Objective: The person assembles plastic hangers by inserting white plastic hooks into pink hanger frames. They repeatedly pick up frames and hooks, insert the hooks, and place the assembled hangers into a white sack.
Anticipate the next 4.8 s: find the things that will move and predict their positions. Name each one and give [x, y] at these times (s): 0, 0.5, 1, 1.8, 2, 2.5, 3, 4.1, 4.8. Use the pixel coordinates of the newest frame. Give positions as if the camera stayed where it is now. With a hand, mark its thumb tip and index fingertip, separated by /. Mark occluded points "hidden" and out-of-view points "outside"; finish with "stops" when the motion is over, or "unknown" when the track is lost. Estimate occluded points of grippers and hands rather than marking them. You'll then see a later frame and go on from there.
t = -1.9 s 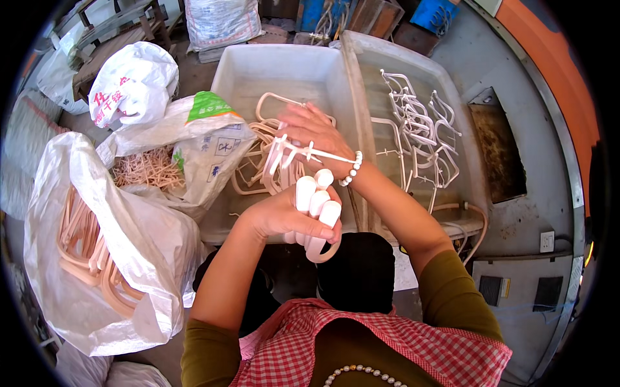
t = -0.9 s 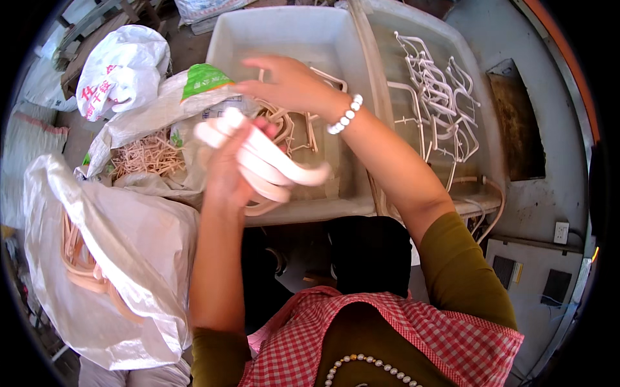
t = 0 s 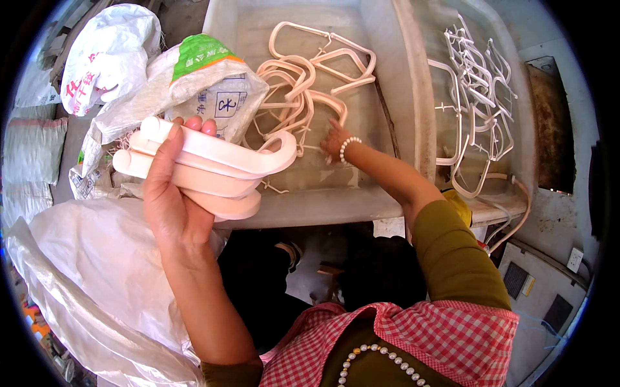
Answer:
bunch of pink plastic U-shaped frames: [205, 166] [249, 174] [309, 173] [324, 193] [315, 199] [307, 190] [332, 205] [354, 194] [302, 178]
pink plastic frame piece: [320, 114] [346, 140] [364, 155] [515, 62] [535, 80] [496, 110] [410, 186] hidden hidden
thin plastic sprue: hidden hidden hidden [406, 45] [478, 83] hidden hidden [291, 99] outside
left hand: [173, 130]/[179, 120] [266, 145]/[269, 132] [343, 177]/[338, 152] [350, 175]/[350, 154] [336, 175]/[343, 165] [311, 166]/[317, 143] [314, 170]/[345, 134] [395, 227]/[390, 178] [384, 259]/[390, 205]
right hand: [328, 160]/[329, 146] [356, 112]/[335, 107] [351, 152]/[342, 145] [457, 53]/[458, 51] [477, 71]/[476, 69] [518, 55]/[509, 58] [430, 65]/[402, 95] [327, 105]/[327, 85] [411, 5]/[394, 6]

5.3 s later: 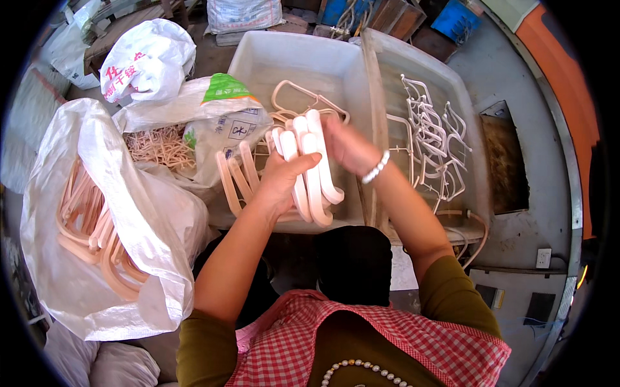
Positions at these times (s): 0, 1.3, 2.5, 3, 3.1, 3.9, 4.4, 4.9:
bunch of pink plastic U-shaped frames: [298, 169] [324, 173] [325, 207] [208, 175] [48, 298] [119, 261] [144, 246] [94, 225]
large white woven sack: [111, 223] [111, 223] [111, 223] [111, 223] [111, 223] [113, 241] [130, 215] [112, 216]
left hand: [318, 155]/[314, 143] [264, 129]/[318, 160] [338, 168]/[341, 165] [206, 321]/[130, 299] [174, 314]/[134, 296] [175, 331]/[163, 324] [157, 206]/[141, 155] [157, 207]/[152, 164]
right hand: [330, 113]/[305, 117] [363, 184]/[352, 183] [339, 189]/[319, 190] [438, 276]/[284, 74] unknown

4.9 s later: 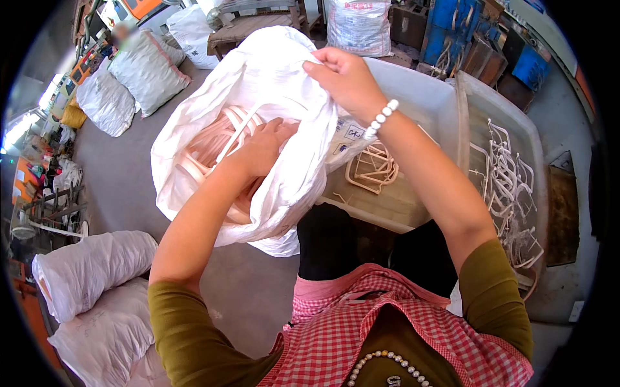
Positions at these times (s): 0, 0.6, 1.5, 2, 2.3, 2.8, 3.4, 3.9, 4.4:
bunch of pink plastic U-shaped frames: [235, 145] [242, 152] hidden hidden hidden [272, 113] stops
bunch of pink plastic U-shaped frames: [372, 166] [372, 166] [372, 166] [379, 192] [400, 190] [424, 202] [421, 182] [418, 178] [413, 178]
large white woven sack: [247, 150] [249, 147] [271, 138] stops
left hand: [291, 155]/[298, 124] [247, 145]/[243, 137] [391, 220]/[395, 199] [391, 220]/[392, 202] [392, 196]/[396, 185] [399, 213]/[397, 196] [402, 155]/[390, 162] [416, 154]/[409, 162] [390, 129]/[395, 142]
right hand: [305, 67]/[303, 64] [330, 77]/[326, 76] [369, 195]/[366, 177] [387, 213]/[385, 208] [410, 218]/[409, 209] [439, 178]/[439, 183] [451, 156]/[445, 162] [440, 142]/[432, 148] [449, 148]/[438, 149]

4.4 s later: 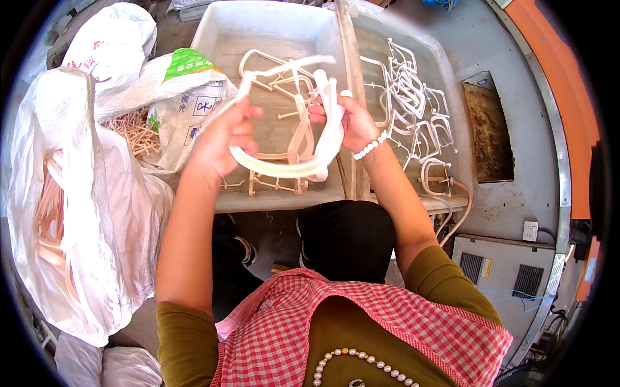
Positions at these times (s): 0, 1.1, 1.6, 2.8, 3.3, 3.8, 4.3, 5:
bunch of pink plastic U-shaped frames: [295, 135] [278, 127] [243, 126] [294, 147] [295, 148] [289, 158] [271, 161] [243, 149]
pink plastic frame piece: [277, 75] [277, 75] [277, 75] [277, 75] [277, 75] [277, 75] [277, 75] [281, 91]
thin plastic sprue: hidden hidden hidden [318, 90] [311, 114] [324, 44] hidden hidden
left hand: [240, 96]/[253, 111] [266, 104]/[262, 107] [234, 92]/[238, 93] [319, 182]/[309, 179] [316, 195]/[313, 176] [314, 211]/[313, 196] [303, 167]/[296, 168] [265, 143]/[260, 147]
right hand: [338, 94]/[320, 97] [342, 95]/[340, 97] [373, 88]/[377, 92] [316, 81]/[308, 83] [322, 106]/[311, 93] [319, 64]/[315, 74] [230, 35]/[228, 35] [292, 124]/[294, 116]

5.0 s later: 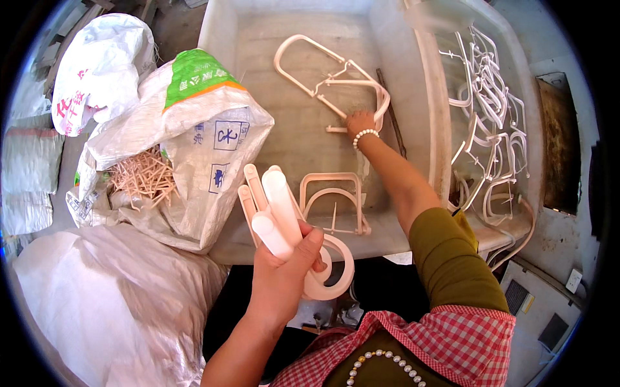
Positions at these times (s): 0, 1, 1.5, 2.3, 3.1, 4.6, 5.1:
bunch of pink plastic U-shaped frames: [286, 227] [281, 218] [303, 230] [268, 240] [304, 261] [280, 250] [308, 264]
pink plastic frame piece: [332, 82] [374, 201] [395, 241] [380, 211] [334, 255] [472, 148] [353, 294]
thin plastic sprue: hidden [354, 184] [347, 218] [381, 194] [292, 134] [306, 144] [331, 170]
left hand: [317, 234]/[311, 229] [298, 191]/[298, 183] [319, 200]/[320, 183] [267, 211]/[276, 190] [323, 257]/[341, 224] [283, 239]/[297, 202] [202, 237]/[305, 205]
right hand: [350, 124]/[351, 114] [441, 149]/[395, 177] [485, 216]/[405, 240] [452, 188]/[414, 180] [354, 313]/[355, 277] [513, 108]/[494, 104] [419, 155]/[381, 175]

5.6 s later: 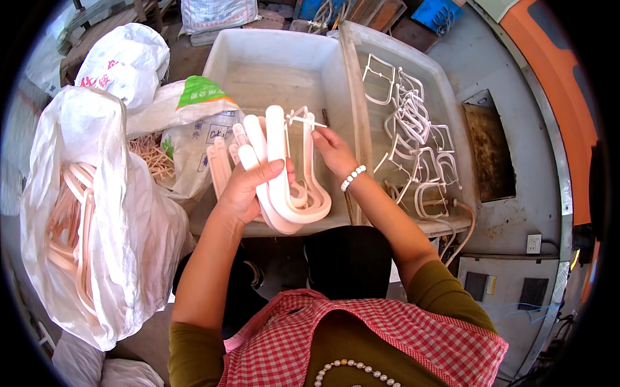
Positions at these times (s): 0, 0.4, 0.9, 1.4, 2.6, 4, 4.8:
bunch of pink plastic U-shaped frames: [276, 172] [273, 176] [276, 170] [256, 176] [254, 165] [261, 162] [276, 172]
pink plastic frame piece: [289, 203] [289, 203] [289, 203] [289, 203] [313, 134] [352, 133] [310, 169]
thin plastic sprue: [303, 120] [311, 124] [341, 78] [194, 58] hidden hidden hidden
left hand: [277, 163]/[284, 154] [273, 180]/[287, 165] [306, 232]/[311, 193] [278, 170]/[272, 160] [276, 156]/[271, 143] [250, 151]/[266, 142] [287, 182]/[299, 162]
right hand: [315, 131]/[311, 129] [305, 133]/[296, 108] [341, 87]/[332, 97] [235, 57]/[235, 49] [331, 128]/[330, 131] [407, 85]/[382, 85] [317, 116]/[321, 96]

